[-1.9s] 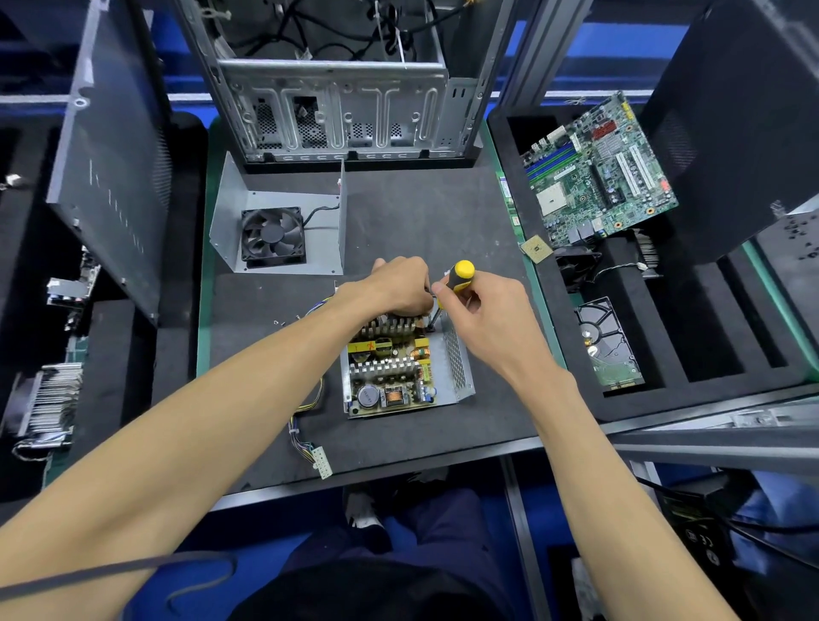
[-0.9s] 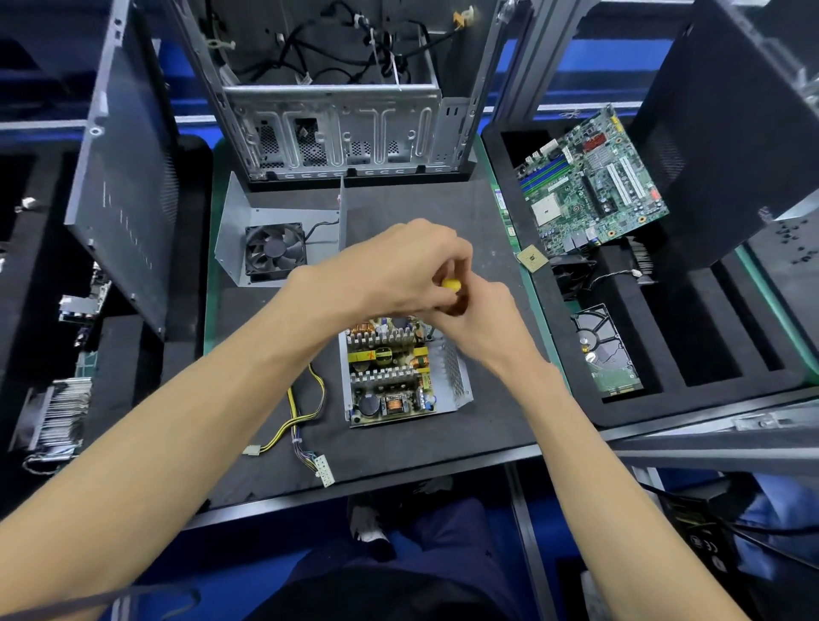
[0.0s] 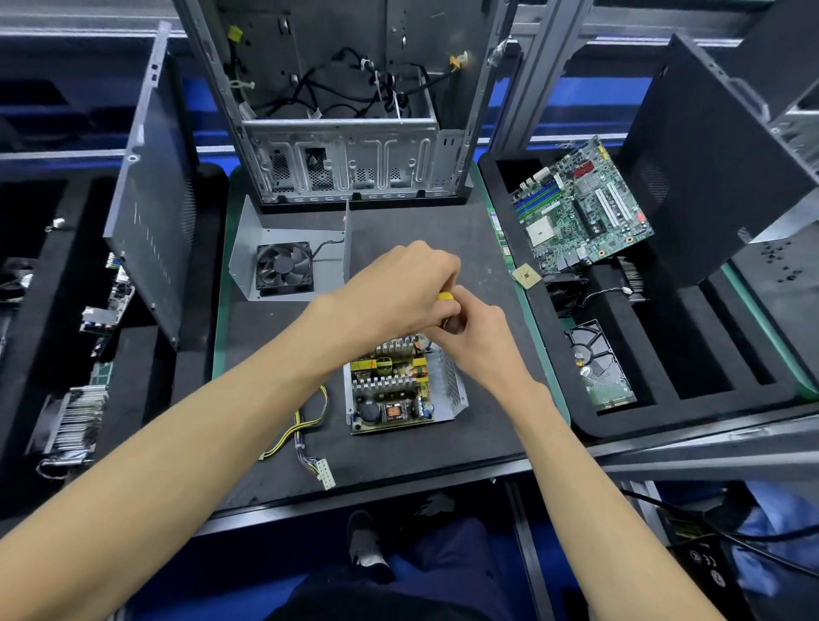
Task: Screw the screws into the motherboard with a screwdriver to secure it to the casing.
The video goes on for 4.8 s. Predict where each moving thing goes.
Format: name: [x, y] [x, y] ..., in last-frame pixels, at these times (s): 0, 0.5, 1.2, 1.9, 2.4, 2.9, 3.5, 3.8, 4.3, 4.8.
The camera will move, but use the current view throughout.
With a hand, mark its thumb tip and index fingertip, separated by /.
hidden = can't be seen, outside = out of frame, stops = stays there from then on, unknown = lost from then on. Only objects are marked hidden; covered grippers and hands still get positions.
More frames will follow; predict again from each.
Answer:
yellow and black screwdriver: [445, 298] [440, 304] [433, 313] [466, 337] [460, 342] [470, 346] [556, 302] [477, 357] [467, 404] [467, 404]
left hand: [454, 305]/[445, 294] [439, 301]/[436, 304] [456, 317]/[432, 294] [458, 315]/[455, 304] [448, 311]/[452, 307] [470, 319]/[439, 307] [408, 272]/[422, 279] [425, 326]/[415, 300] [429, 330]/[427, 313] [438, 328]/[432, 310]
right hand: [420, 325]/[439, 318] [416, 331]/[432, 327] [425, 334]/[437, 332] [432, 330]/[445, 333] [425, 328]/[436, 324] [444, 324]/[459, 333] [506, 268]/[512, 292] [464, 351]/[481, 355] [438, 349]/[438, 335] [446, 358]/[442, 347]

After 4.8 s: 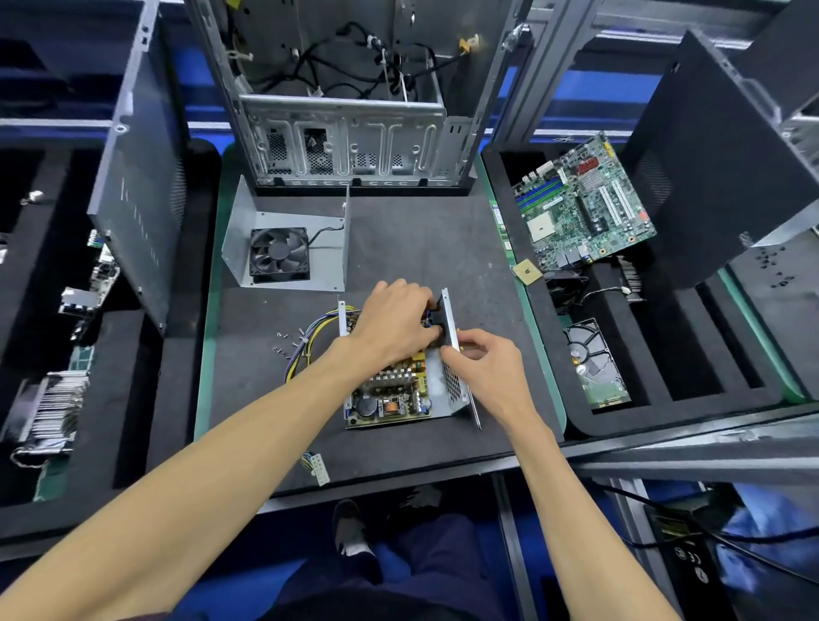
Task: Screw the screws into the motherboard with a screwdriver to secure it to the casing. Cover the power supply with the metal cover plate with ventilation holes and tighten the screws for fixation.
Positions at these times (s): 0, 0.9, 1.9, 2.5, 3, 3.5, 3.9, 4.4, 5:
yellow and black screwdriver: [472, 407] [472, 407] [472, 407] [472, 407] [472, 407] [472, 407] [470, 359] [460, 254] [385, 208]
metal power supply unit with cables: [402, 370] [403, 366] [389, 361] [390, 347] [418, 349] [408, 346] stops
left hand: [438, 322]/[432, 304] [441, 328]/[439, 308] [437, 299]/[423, 313] [406, 255]/[412, 288] [408, 280]/[420, 306] [393, 279]/[404, 287] [395, 276]/[412, 280] [301, 296]/[311, 302] [292, 339]/[292, 340]
right hand: [445, 353]/[442, 342] [437, 349]/[455, 352] [472, 330]/[441, 322] [422, 298]/[446, 261] [440, 309]/[462, 258] [435, 293]/[434, 270] [445, 356]/[465, 344] [465, 220]/[443, 226] [423, 218]/[408, 218]

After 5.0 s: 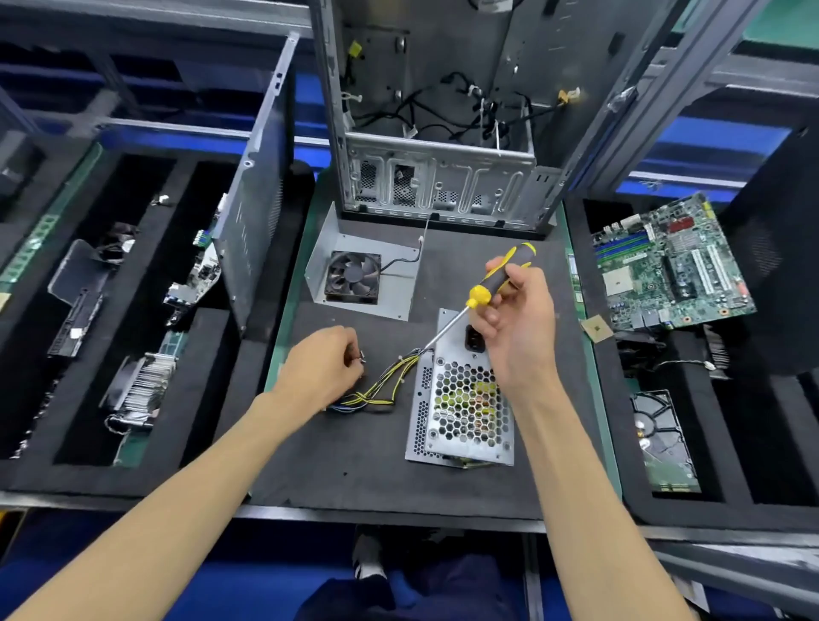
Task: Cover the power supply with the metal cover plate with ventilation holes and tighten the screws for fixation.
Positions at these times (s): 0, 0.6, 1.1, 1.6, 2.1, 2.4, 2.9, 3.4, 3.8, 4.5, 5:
yellow and black screwdriver: [484, 292] [511, 280] [565, 294] [596, 311] [589, 295] [546, 282] [576, 280] [630, 289] [687, 290] [676, 310] [695, 314]
metal power supply unit with cables: [463, 391] [463, 391] [463, 391] [513, 415] [506, 417] [495, 410] [519, 411] [571, 401] [613, 397] [568, 396] [568, 396]
small metal screw: hidden [423, 285] [467, 288] [496, 313] [481, 299] [449, 291] [469, 299] [521, 311] [568, 307] [562, 320] hidden
left hand: [353, 361]/[353, 362] [414, 294]/[419, 285] [419, 303]/[427, 295] [518, 370]/[525, 376] [500, 364]/[504, 361] [482, 356]/[484, 359] [506, 354]/[507, 357] [558, 356]/[558, 355] [584, 353]/[584, 354] [557, 329]/[561, 322] [472, 352]/[483, 350]
right hand: [501, 270]/[487, 271] [535, 281]/[524, 274] [576, 293]/[560, 288] [591, 310]/[584, 303] [583, 279]/[580, 285] [550, 265]/[543, 275] [565, 261]/[560, 272] [603, 273]/[600, 276] [658, 272]/[655, 278] [664, 293]/[649, 297] [679, 282]/[671, 301]

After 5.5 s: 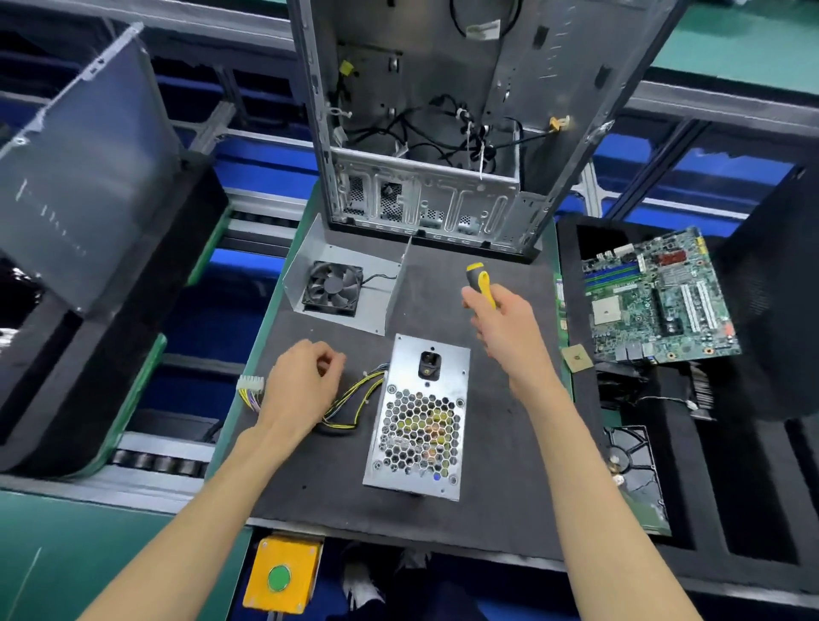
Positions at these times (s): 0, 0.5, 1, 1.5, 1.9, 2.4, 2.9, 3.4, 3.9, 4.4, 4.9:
yellow and black screwdriver: [484, 287] [422, 309] [418, 309] [420, 309] [400, 318] [364, 327] [417, 331] [522, 269] [454, 295] [399, 301] [412, 291]
metal power supply unit with cables: [420, 416] [384, 420] [381, 416] [389, 416] [386, 416] [380, 427] [403, 434] [499, 396] [466, 404] [417, 397] [415, 390]
left hand: [339, 355]/[339, 369] [392, 352]/[407, 358] [384, 352]/[400, 363] [388, 357]/[396, 357] [369, 342]/[385, 358] [313, 428]/[308, 396] [323, 407]/[319, 409] [385, 355]/[392, 362] [384, 408]/[393, 409] [356, 424]/[349, 439] [287, 380]/[288, 383]
right hand: [466, 289]/[476, 316] [405, 305]/[424, 332] [403, 307]/[421, 333] [407, 308]/[425, 333] [372, 320]/[410, 344] [329, 334]/[385, 347] [389, 325]/[435, 348] [483, 266]/[539, 298] [430, 297]/[481, 315] [371, 305]/[425, 316] [381, 291]/[426, 319]

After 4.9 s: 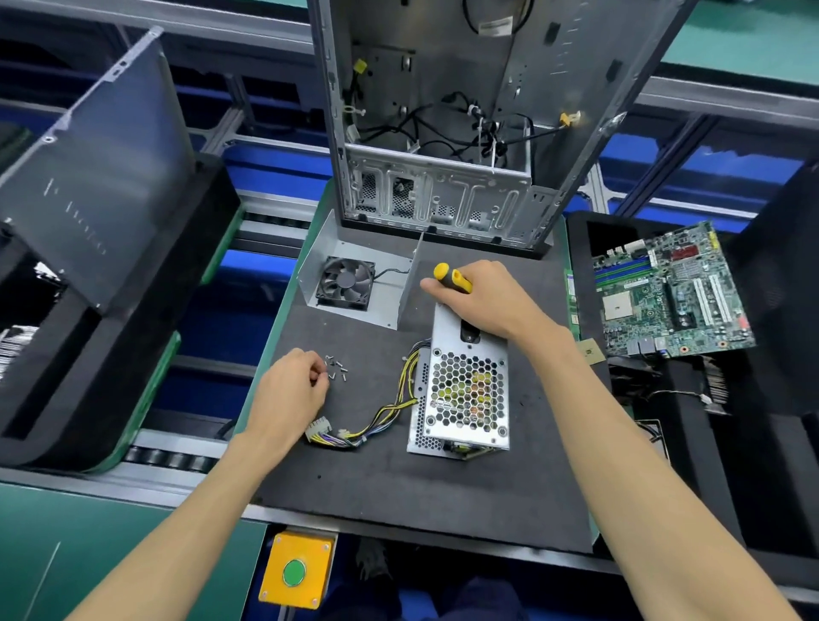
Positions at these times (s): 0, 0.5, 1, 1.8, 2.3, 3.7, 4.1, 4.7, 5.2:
yellow and black screwdriver: [454, 279] [567, 247] [563, 341] [570, 372] [569, 373] [565, 363] [575, 326] [550, 319] [548, 320]
small metal screw: hidden hidden [485, 327] [469, 342] [468, 342] [489, 339] [508, 283] [471, 287] [462, 289]
left hand: [320, 375]/[322, 378] [322, 357]/[320, 364] [477, 324]/[489, 334] [462, 337]/[473, 350] [463, 339]/[479, 348] [493, 347]/[484, 340] [438, 302]/[437, 319] [462, 337]/[474, 331] [457, 335]/[469, 337]
right hand: [422, 280]/[469, 308] [555, 208]/[527, 254] [594, 311]/[539, 330] [590, 348]/[544, 363] [588, 347]/[545, 362] [575, 335]/[558, 355] [593, 310]/[570, 314] [576, 302]/[536, 306] [571, 304]/[531, 309]

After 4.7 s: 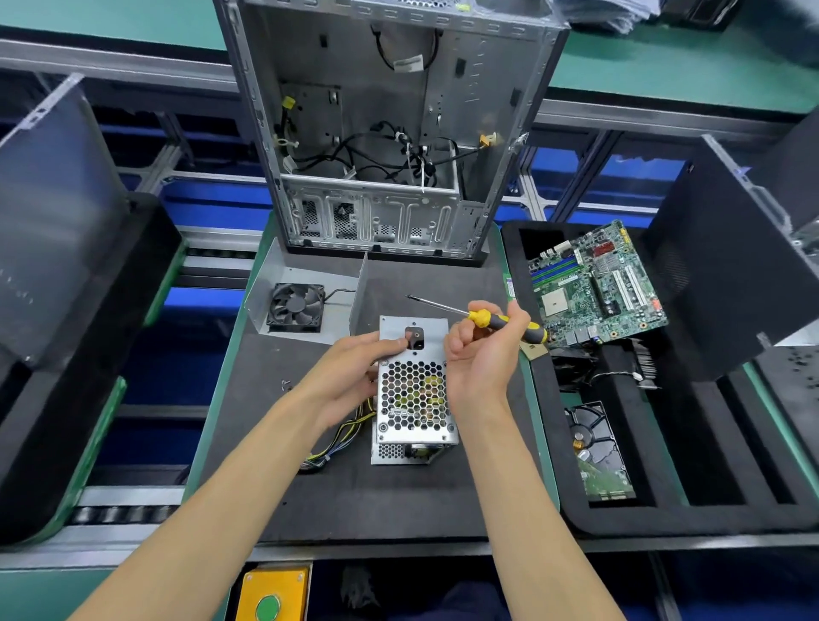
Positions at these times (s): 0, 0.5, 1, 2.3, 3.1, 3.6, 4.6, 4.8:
yellow and black screwdriver: [485, 319] [482, 320] [477, 322] [479, 320] [480, 321] [476, 321] [456, 284] [456, 277]
small metal screw: [411, 297] [403, 300] [399, 302] [400, 304] [402, 306] [398, 306] [412, 327] [414, 321]
left hand: [409, 345]/[421, 339] [405, 344]/[418, 345] [401, 347]/[410, 347] [397, 346]/[410, 337] [403, 343]/[405, 344] [399, 346]/[404, 346] [396, 341]/[406, 336] [397, 341]/[408, 336]
right hand: [506, 301]/[470, 308] [502, 303]/[465, 311] [497, 304]/[460, 313] [499, 301]/[460, 311] [501, 302]/[461, 312] [495, 301]/[456, 312] [455, 249]/[435, 306] [453, 242]/[435, 301]

